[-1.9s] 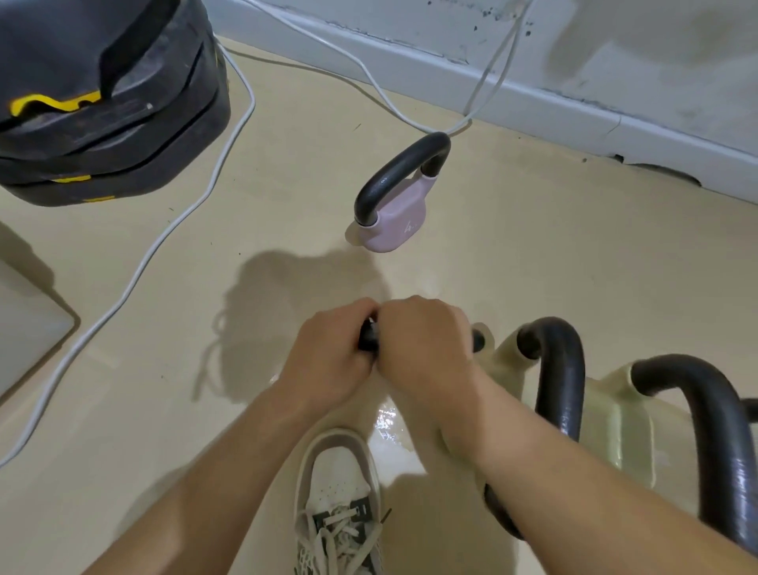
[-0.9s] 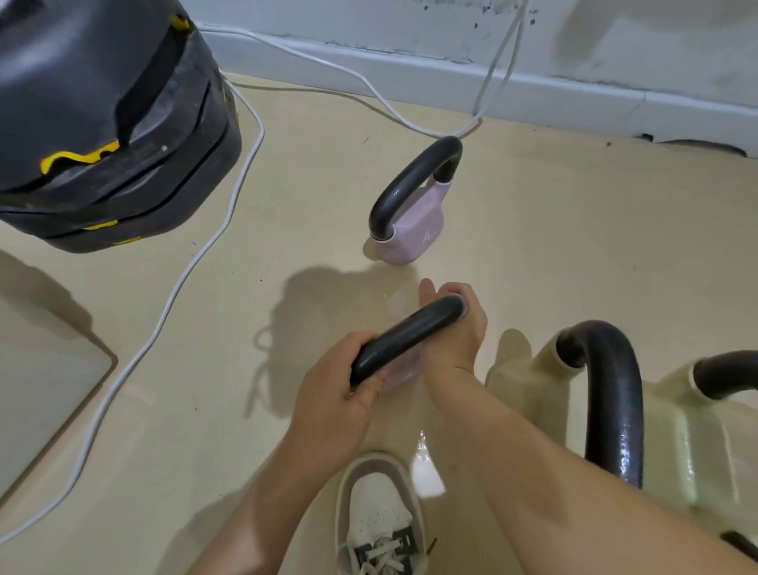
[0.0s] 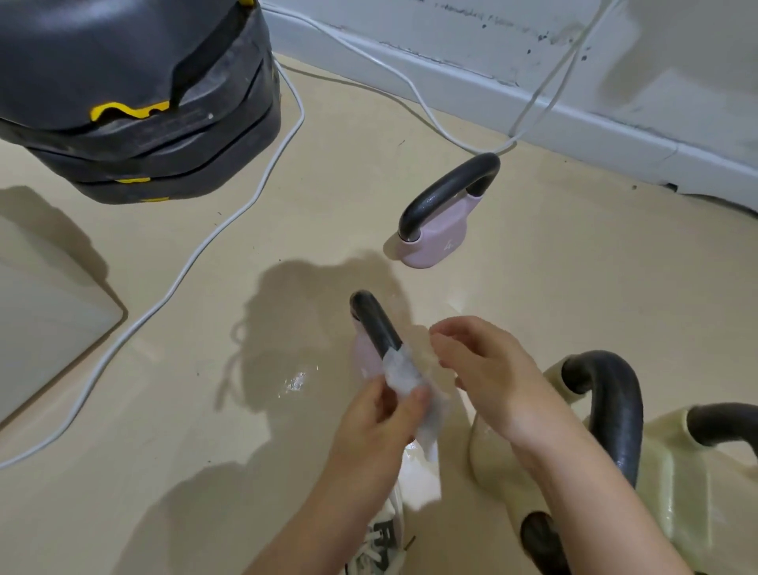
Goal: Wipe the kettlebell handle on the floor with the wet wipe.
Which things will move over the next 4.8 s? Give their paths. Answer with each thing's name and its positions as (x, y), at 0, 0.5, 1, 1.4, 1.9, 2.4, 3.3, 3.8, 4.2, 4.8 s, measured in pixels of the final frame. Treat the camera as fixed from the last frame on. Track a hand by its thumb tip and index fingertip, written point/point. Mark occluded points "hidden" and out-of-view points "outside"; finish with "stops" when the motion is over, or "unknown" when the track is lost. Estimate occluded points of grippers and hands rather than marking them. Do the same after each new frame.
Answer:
pink kettlebell with black handle: (379, 346) (387, 370) (385, 379) (390, 359) (396, 370) (428, 350) (439, 349) (442, 340) (441, 344) (404, 375)
white wet wipe: (412, 389) (362, 298) hidden hidden hidden hidden hidden (425, 303) (411, 343) (387, 414)
left hand: (425, 385)/(430, 386) (380, 297)/(357, 296) (373, 310)/(370, 317) (408, 305)/(391, 325) (380, 307)/(378, 353) (412, 319)/(428, 327) (447, 333)/(429, 306) (437, 323)/(431, 329) (451, 331)/(441, 308) (378, 343)/(395, 400)
right hand: (432, 329)/(423, 336) (395, 330)/(389, 327) (366, 290)/(365, 330) (361, 363)/(380, 366) (423, 363)/(413, 363) (431, 349)/(451, 298) (455, 353)/(437, 330) (451, 358)/(442, 339) (453, 327)/(441, 315) (423, 354)/(406, 347)

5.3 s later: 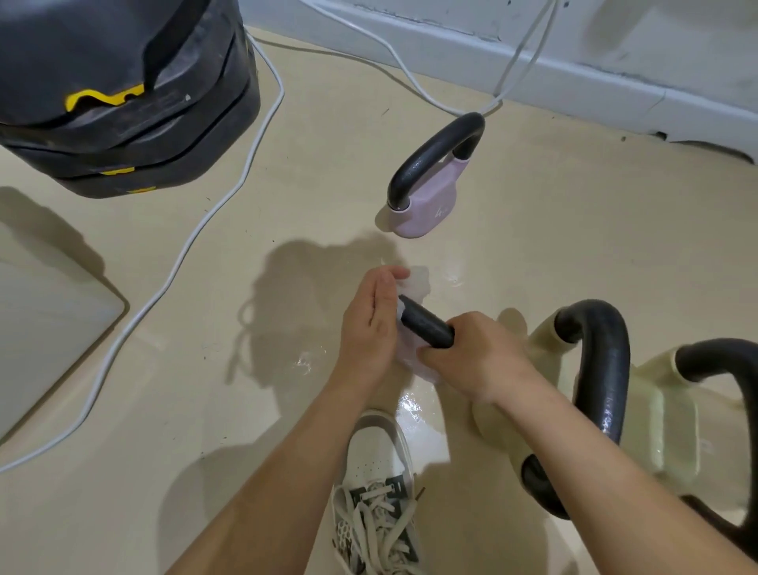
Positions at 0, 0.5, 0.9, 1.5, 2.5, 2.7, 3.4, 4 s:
pink kettlebell with black handle: (422, 337) (426, 352) (424, 354) (424, 359) (417, 356) stops
pink kettlebell with black handle: (429, 185) (429, 185) (429, 185) (429, 185) (429, 185) (429, 185) (394, 215) (305, 356)
white wet wipe: (410, 288) (487, 309) (488, 282) (462, 300) (440, 272) (439, 287) (446, 250) (300, 356)
left hand: (386, 276)/(412, 278) (488, 284)/(504, 300) (468, 280)/(481, 242) (454, 288)/(449, 298) (432, 244)/(455, 208) (394, 207)/(403, 186) (380, 233)/(371, 227) (295, 389)/(283, 368)
right hand: (426, 348)/(445, 358) (402, 329)/(410, 318) (473, 306)/(507, 287) (445, 321)/(440, 310) (481, 239)/(445, 258) (464, 271)/(465, 274) (456, 220)/(446, 212) (293, 336)/(276, 331)

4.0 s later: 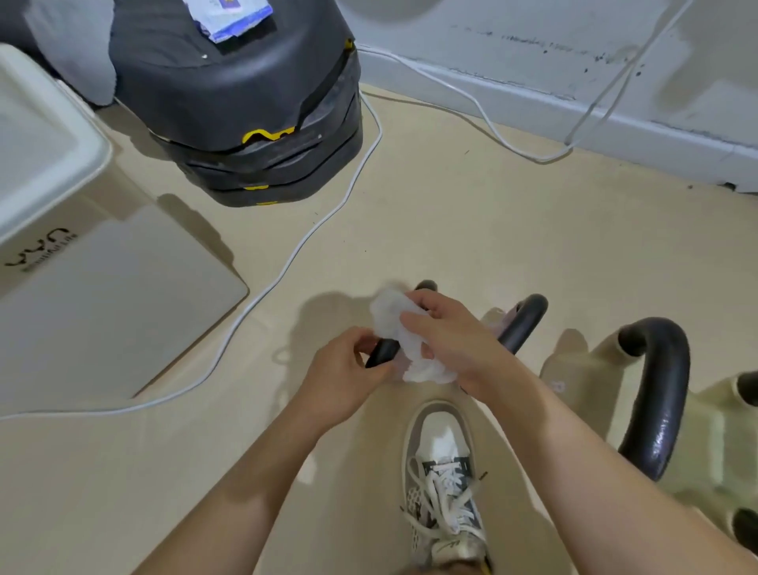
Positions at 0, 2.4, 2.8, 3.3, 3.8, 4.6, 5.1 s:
pink kettlebell with black handle: (400, 339) (428, 308) (396, 335) (402, 329) (404, 326) (414, 314) (403, 333)
white wet wipe: (407, 332) (432, 294) (418, 301) (401, 305) (410, 324) (425, 310) (433, 302)
left hand: (398, 359)/(387, 343) (433, 313)/(414, 296) (391, 373)/(383, 377) (379, 324)/(384, 324) (386, 367)/(398, 342) unknown
right hand: (405, 315)/(391, 311) (438, 315)/(404, 273) (384, 348)/(388, 357) (410, 329)/(393, 284) (440, 305)/(437, 282) (472, 296)/(446, 289) (431, 294)/(426, 291)

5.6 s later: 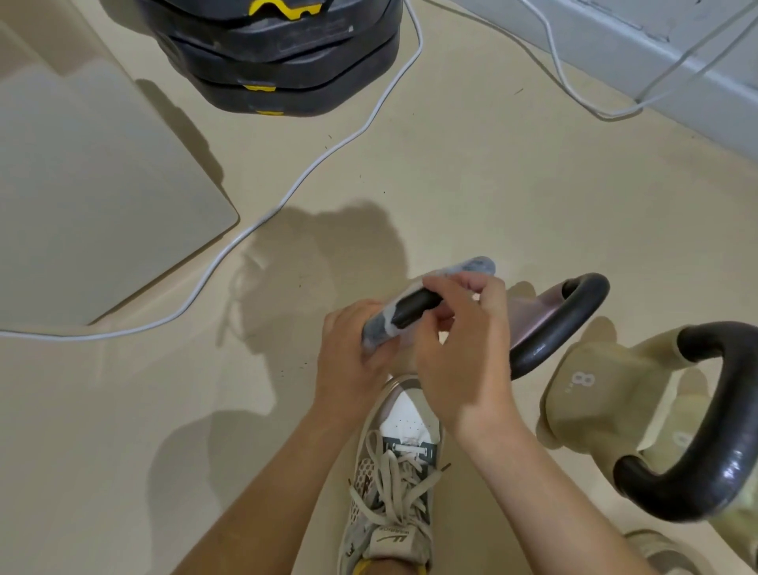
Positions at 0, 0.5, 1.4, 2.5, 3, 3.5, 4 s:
pink kettlebell with black handle: (418, 313) (405, 319) (427, 308) (441, 301) (445, 301) (448, 302) hidden
white wet wipe: (409, 299) (398, 316) (458, 289) (455, 265) (434, 289) (412, 314) hidden
left hand: (415, 319)/(397, 331) (383, 355)/(377, 305) (413, 317)/(429, 301) (434, 321)/(465, 284) (467, 270)/(467, 259) (407, 329)/(402, 330) (478, 260)/(473, 261)
right hand: (428, 304)/(421, 277) (430, 312)/(421, 312) (452, 302)/(463, 289) (440, 304)/(452, 242) (456, 359)/(440, 319) (474, 291)/(444, 257) (500, 281)/(475, 225)

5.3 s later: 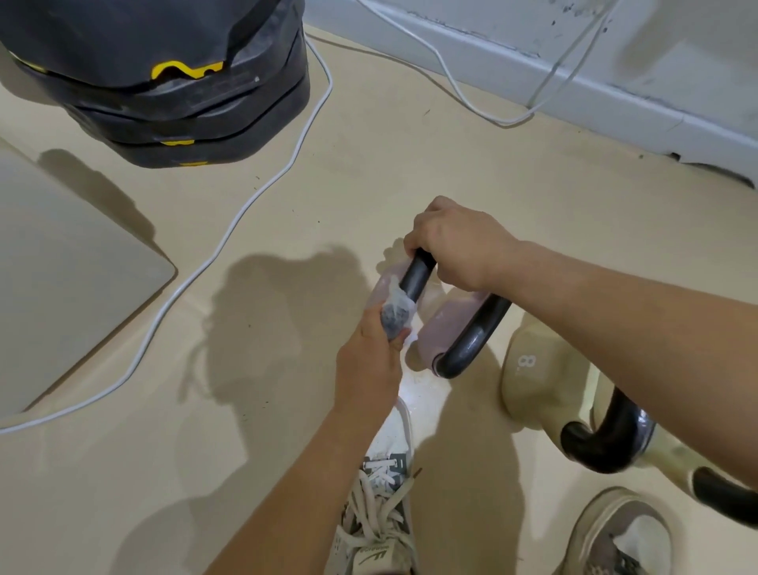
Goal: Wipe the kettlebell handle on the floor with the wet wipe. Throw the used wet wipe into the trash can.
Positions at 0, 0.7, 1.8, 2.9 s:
white wet wipe: (396, 308) (357, 326) hidden hidden
left hand: (405, 323)/(385, 308) (349, 325)/(350, 347) unknown
right hand: (440, 248)/(411, 254) (426, 256)/(405, 217) unknown

